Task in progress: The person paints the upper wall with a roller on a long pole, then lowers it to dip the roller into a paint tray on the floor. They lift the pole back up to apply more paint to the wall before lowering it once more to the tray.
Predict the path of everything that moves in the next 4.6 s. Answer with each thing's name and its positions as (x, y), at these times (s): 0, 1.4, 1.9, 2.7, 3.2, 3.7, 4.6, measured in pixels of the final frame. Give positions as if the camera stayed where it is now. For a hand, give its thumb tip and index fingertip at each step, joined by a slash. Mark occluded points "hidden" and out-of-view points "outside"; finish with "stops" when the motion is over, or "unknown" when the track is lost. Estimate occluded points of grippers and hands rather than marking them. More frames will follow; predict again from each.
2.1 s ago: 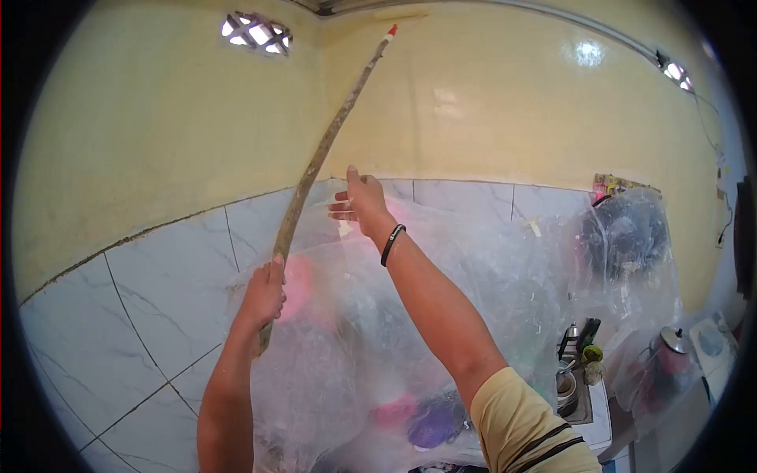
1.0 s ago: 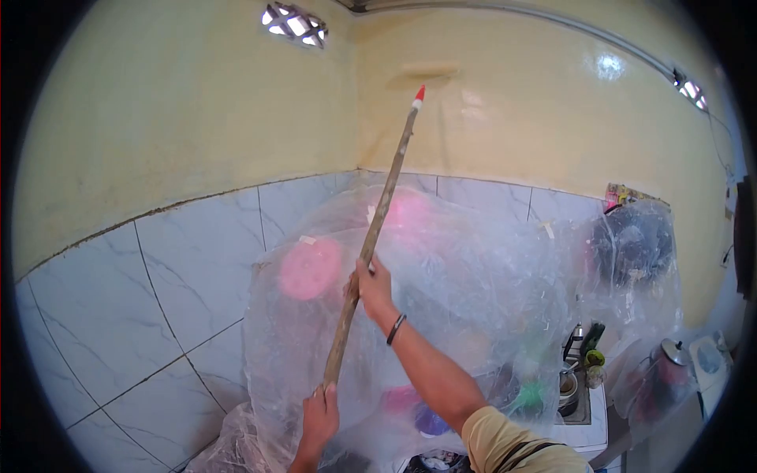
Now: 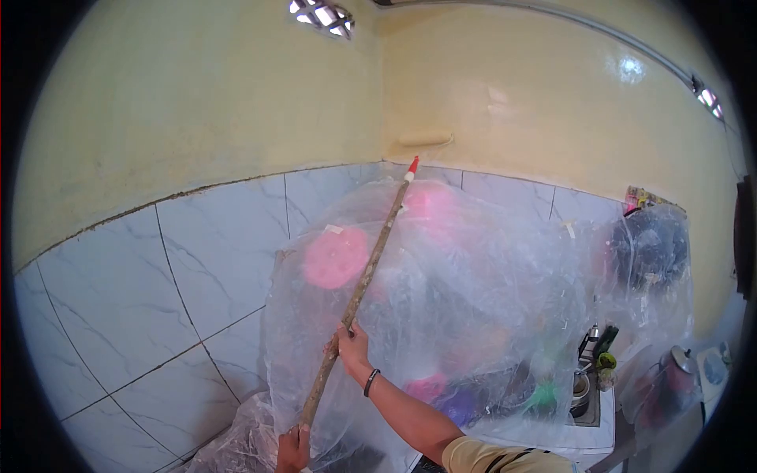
paint roller on long wooden pole: (371, 265) (332, 115) (334, 121) (346, 220) (345, 258) (340, 275) (405, 286)
left hand: (303, 428)/(304, 435) (276, 182)/(274, 206) (285, 189)/(285, 213) (289, 349)/(293, 366) (276, 395)/(281, 411) (261, 409)/(265, 428) outside
right hand: (338, 325)/(339, 326) (439, 243)/(445, 225) (436, 254)/(439, 236) (449, 299)/(450, 277) (408, 319)/(409, 293) (363, 342)/(363, 322) (361, 391)/(364, 388)

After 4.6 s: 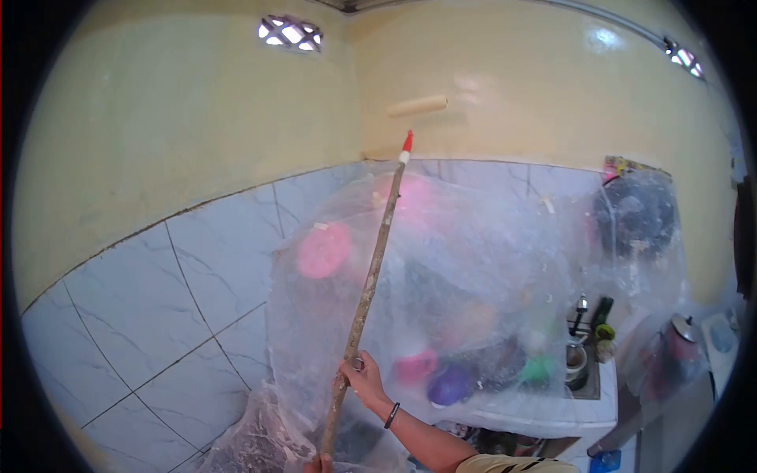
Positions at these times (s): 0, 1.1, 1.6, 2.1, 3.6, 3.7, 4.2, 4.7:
paint roller on long wooden pole: (375, 267) (479, 306) (445, 287) (433, 285) (393, 149) (392, 138) (393, 119) (433, 143)
left hand: (329, 458)/(328, 464) outside (395, 470)/outside (381, 459)/(380, 461) (363, 241)/(365, 263) (361, 224)/(361, 246) (364, 199)/(366, 222) (407, 286)/(404, 298)
right hand: (341, 359)/(345, 358) (435, 392)/(439, 400) (415, 365)/(418, 373) (402, 358)/(404, 367) (408, 188)/(404, 199) (414, 187)/(410, 198) (407, 174)/(408, 179) (404, 233)/(424, 212)

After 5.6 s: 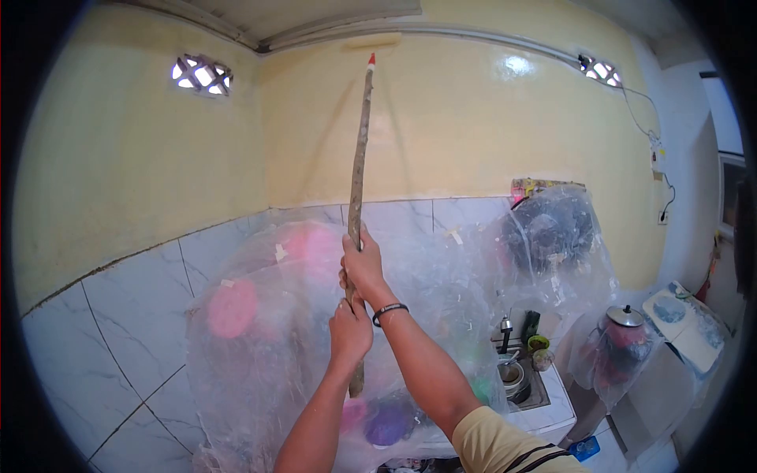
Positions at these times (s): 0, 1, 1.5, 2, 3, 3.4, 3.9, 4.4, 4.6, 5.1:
paint roller on long wooden pole: (357, 183) (413, 191) (416, 194) (452, 210) (460, 227) (477, 292) (687, 326) hidden hidden hidden
left hand: (356, 295)/(355, 311) (415, 309)/(413, 322) (421, 317)/(418, 330) (459, 346)/(453, 354) (465, 373)/(456, 375) outside outside unknown
right hand: (345, 239)/(354, 226) (403, 251)/(413, 234) (406, 261)/(416, 242) (444, 290)/(455, 269) (454, 313)/(458, 296) (454, 450)/(456, 446) (632, 454)/(617, 458) unknown

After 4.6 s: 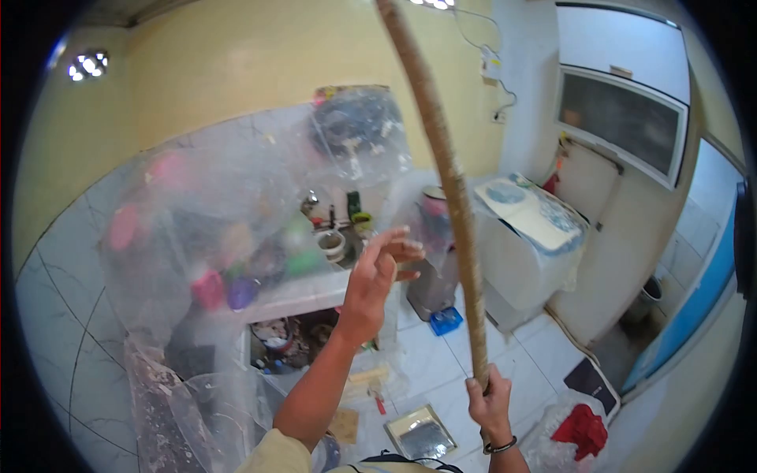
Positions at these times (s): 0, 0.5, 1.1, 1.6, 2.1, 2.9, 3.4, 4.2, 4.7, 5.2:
paint roller on long wooden pole: (441, 148) (517, 370) (519, 460) (514, 469) (515, 461) (530, 458) outside (511, 453) (511, 471) outside
left hand: (382, 258)/(399, 230) (500, 309)/(510, 325) (501, 429)/(505, 441) (493, 448)/(493, 452) (489, 443)/(490, 443) (494, 444)/(497, 443) (492, 461)/(493, 461) (473, 450)/(478, 453) (476, 463)/(480, 463) (493, 467)/(497, 468)
right hand: (466, 377)/(479, 383) (537, 468)/(549, 467) outside outside unknown

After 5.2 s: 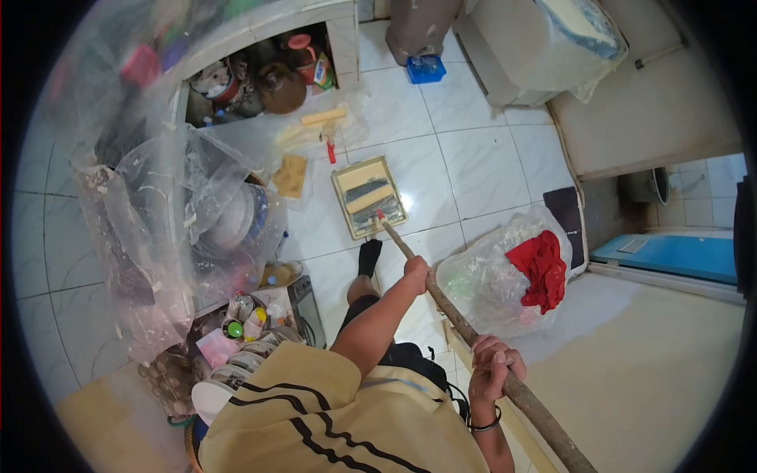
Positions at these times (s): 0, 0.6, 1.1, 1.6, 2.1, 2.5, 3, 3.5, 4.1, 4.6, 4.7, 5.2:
paint roller on long wooden pole: (441, 300) (419, 290) (413, 272) (419, 287) (439, 326) (434, 307) (446, 327) (436, 309) (438, 312) (449, 325) (449, 331) (436, 307)
left hand: (421, 261)/(425, 264) (404, 248)/(408, 252) (399, 234)/(403, 239) (406, 243)/(410, 246) (421, 277)/(426, 280) (413, 255)/(418, 258) (426, 278)/(432, 281) (413, 257)/(419, 260) (416, 262)/(421, 265) (428, 275)/(433, 277) (428, 281)/(432, 283) (414, 255)/(418, 257)
right hand: (501, 354)/(497, 365) (465, 345)/(461, 357) (451, 316)/(448, 329) (470, 363)/(466, 370) (492, 402)/(488, 409) (482, 363)/(479, 375) (510, 399)/(505, 407) (487, 376)/(484, 385) (486, 369)/(485, 381) (509, 405)/(504, 412) (508, 401)/(504, 409) (488, 378)/(486, 386)

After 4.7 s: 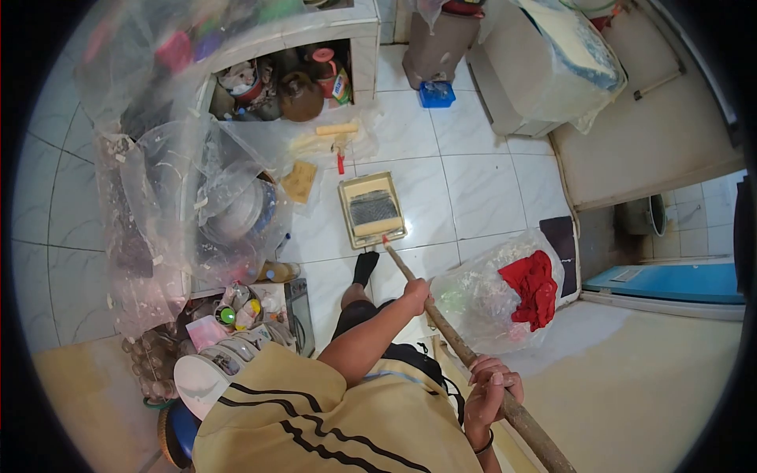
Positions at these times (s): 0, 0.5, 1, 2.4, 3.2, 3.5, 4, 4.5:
paint roller on long wooden pole: (440, 322) (429, 299) (440, 317) (431, 309) (431, 315) (433, 327) (446, 309) (445, 338)
left hand: (422, 283)/(426, 285) (411, 257)/(415, 260) (422, 280)/(426, 283) (413, 267)/(418, 270) (414, 272)/(419, 275) (417, 286)/(421, 289) (429, 272)/(424, 275) (420, 301)/(419, 304)
right hand: (498, 374)/(493, 384) (477, 352)/(476, 362) (496, 364)/(492, 376) (476, 365)/(474, 375) (482, 379)/(479, 388) (485, 375)/(482, 387) (532, 380)/(517, 390) (526, 398)/(514, 407)

